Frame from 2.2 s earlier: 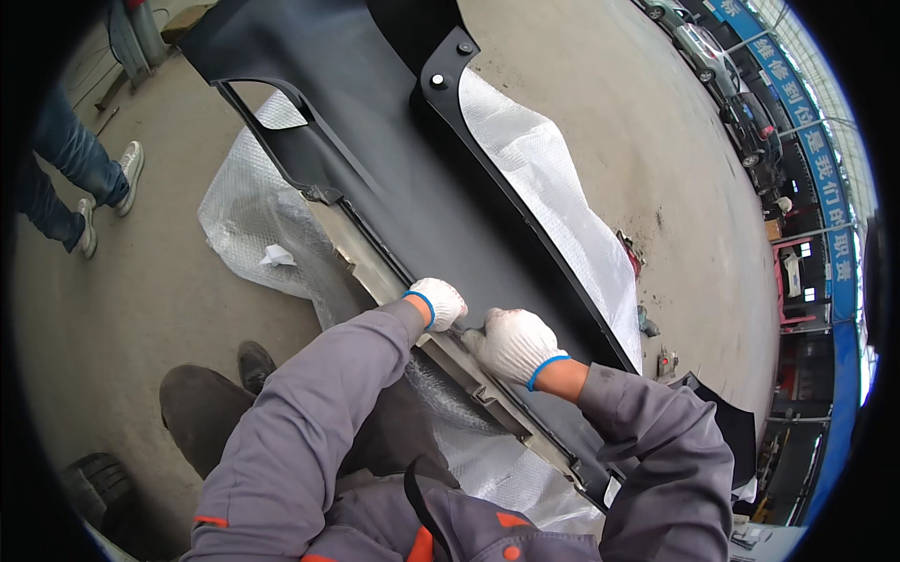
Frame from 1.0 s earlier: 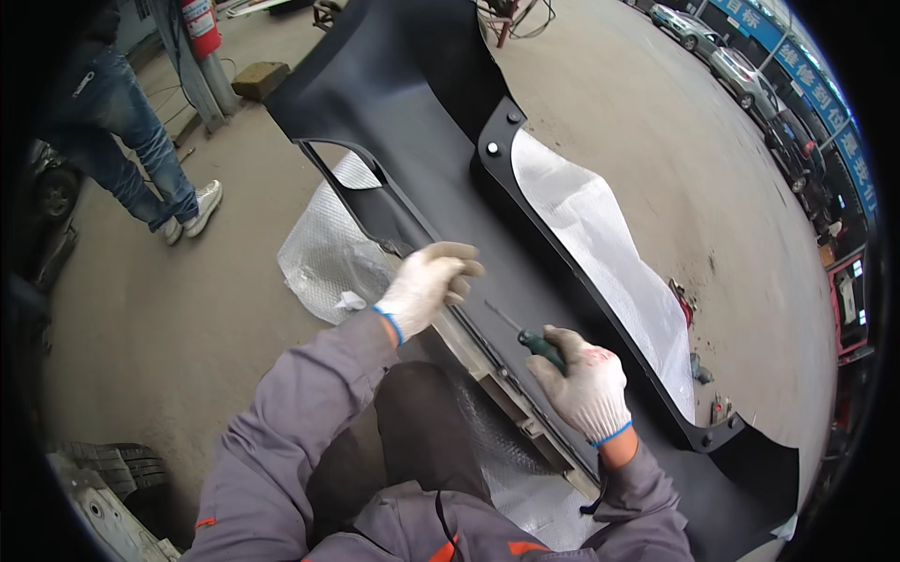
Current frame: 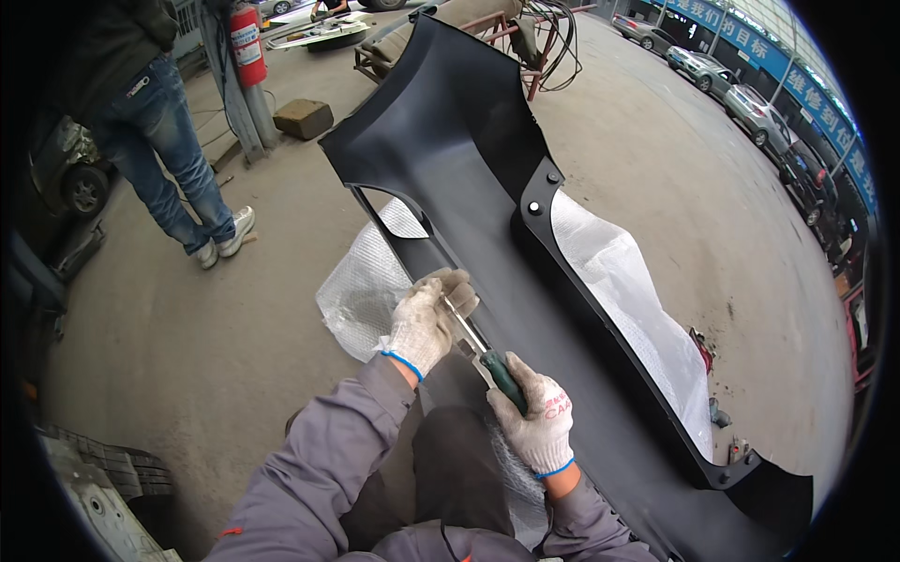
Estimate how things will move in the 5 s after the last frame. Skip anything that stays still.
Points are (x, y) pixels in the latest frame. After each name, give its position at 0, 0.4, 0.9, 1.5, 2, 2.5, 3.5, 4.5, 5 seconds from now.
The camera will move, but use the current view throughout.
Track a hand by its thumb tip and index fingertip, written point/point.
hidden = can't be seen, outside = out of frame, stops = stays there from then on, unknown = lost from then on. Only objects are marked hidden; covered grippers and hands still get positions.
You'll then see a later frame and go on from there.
green-handled screwdriver: (487, 357) (499, 320) (483, 294) hidden hidden hidden hidden (455, 270) (446, 273)
left hand: (431, 279)/(450, 273) (453, 259)/(459, 257) (456, 260)/(453, 274) (451, 284)/(439, 289) (444, 293)/(439, 294) (443, 286)/(435, 295) (386, 244)/(382, 245) (327, 230)/(329, 227) (317, 227)/(326, 231)
right hand: (496, 392)/(513, 359) (506, 344)/(521, 321) (489, 300)/(502, 292) (461, 280)/(469, 284) (458, 282)/(462, 278) (451, 276)/(462, 272) (438, 264)/(442, 247) (454, 259)/(450, 240) (440, 260)/(441, 246)

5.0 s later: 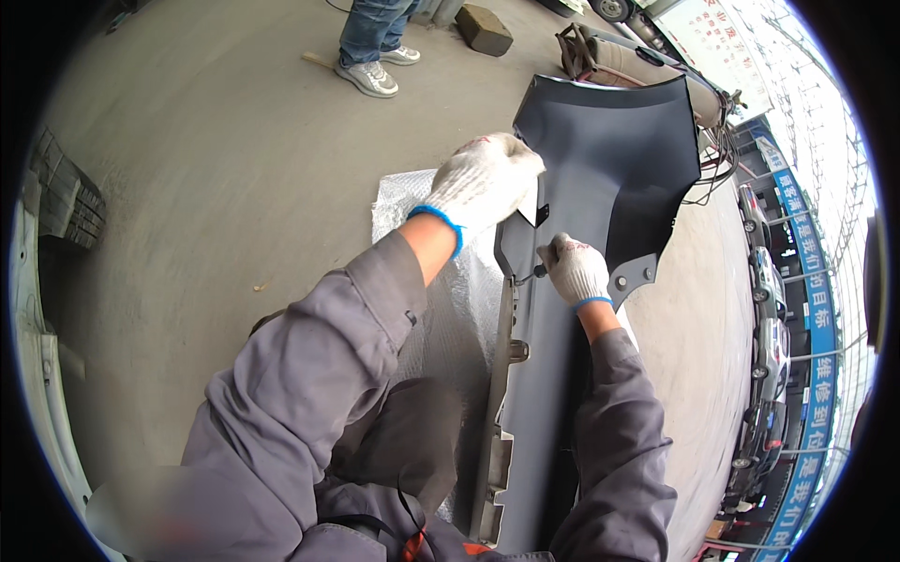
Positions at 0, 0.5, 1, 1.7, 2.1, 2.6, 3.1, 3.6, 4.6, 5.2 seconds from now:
left hand: (541, 159)/(521, 161) (521, 170)/(517, 168) (493, 269)/(492, 257) (492, 290)/(488, 285) (495, 396)/(492, 391) (480, 398)/(474, 392) (491, 402)/(486, 401) (511, 410)/(516, 394) (515, 416)/(518, 400) (512, 427)/(508, 410)
right hand: (545, 260)/(552, 250) (545, 255)/(555, 251) (551, 252)/(567, 256) (542, 250)/(560, 247) (542, 254)/(555, 250) (538, 261)/(540, 247) (549, 251)/(551, 246) (564, 259)/(570, 253) (570, 259)/(575, 263) (548, 268)/(561, 267)

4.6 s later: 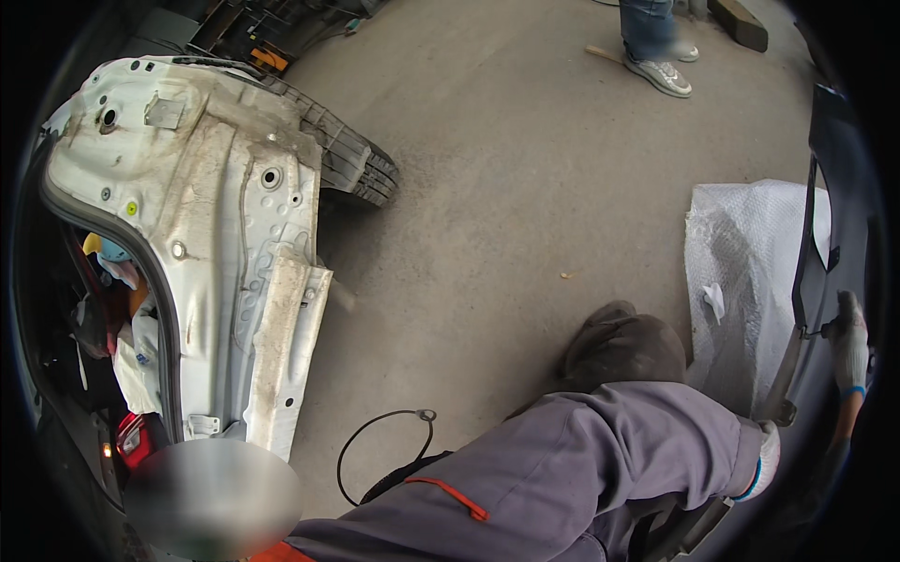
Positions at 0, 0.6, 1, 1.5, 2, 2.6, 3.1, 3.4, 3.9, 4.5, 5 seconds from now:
green-handled screwdriver: (824, 332) (830, 327) (836, 323) hidden (784, 516) (740, 560) outside outside hidden hidden hidden
left hand: (739, 480)/(750, 464) (733, 490)/(740, 471) (728, 467)/(729, 461) (744, 448)/(743, 442) (745, 426)/(741, 408) (750, 411)/(746, 393) (764, 420)/(782, 422) (740, 427)/(760, 433) (734, 461)/(757, 450) (725, 459)/(747, 450) (725, 458)/(744, 451)
right hand: (844, 313)/(847, 320) (829, 318)/(839, 320) (821, 301)/(833, 313) unknown

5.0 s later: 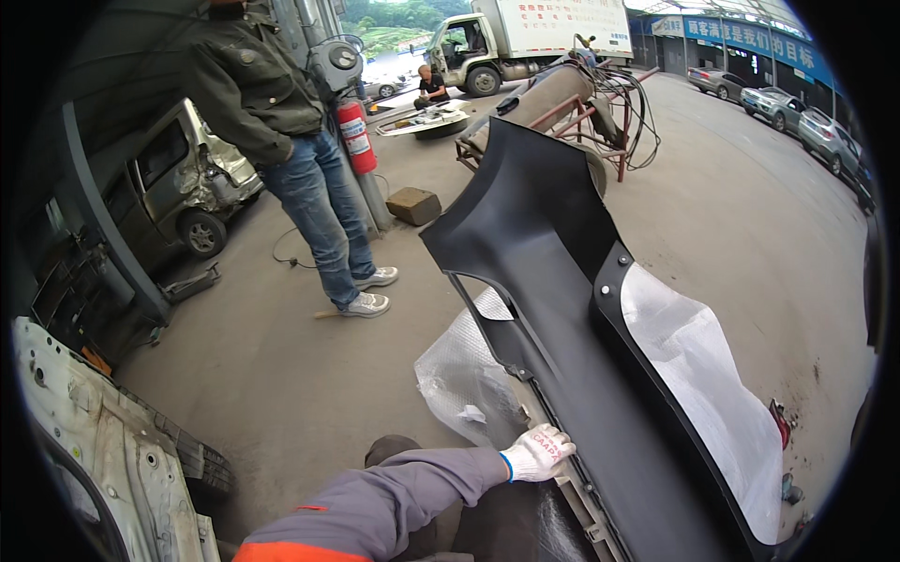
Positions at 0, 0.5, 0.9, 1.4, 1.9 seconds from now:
left hand: (561, 465)/(571, 447) (563, 490)/(571, 454) (521, 407)/(525, 387) (565, 493)/(589, 477) (573, 493)/(588, 474)
right hand: outside (551, 500)/(571, 476) (486, 508)/(499, 499) (590, 468)/(578, 478) (624, 485)/(612, 474)

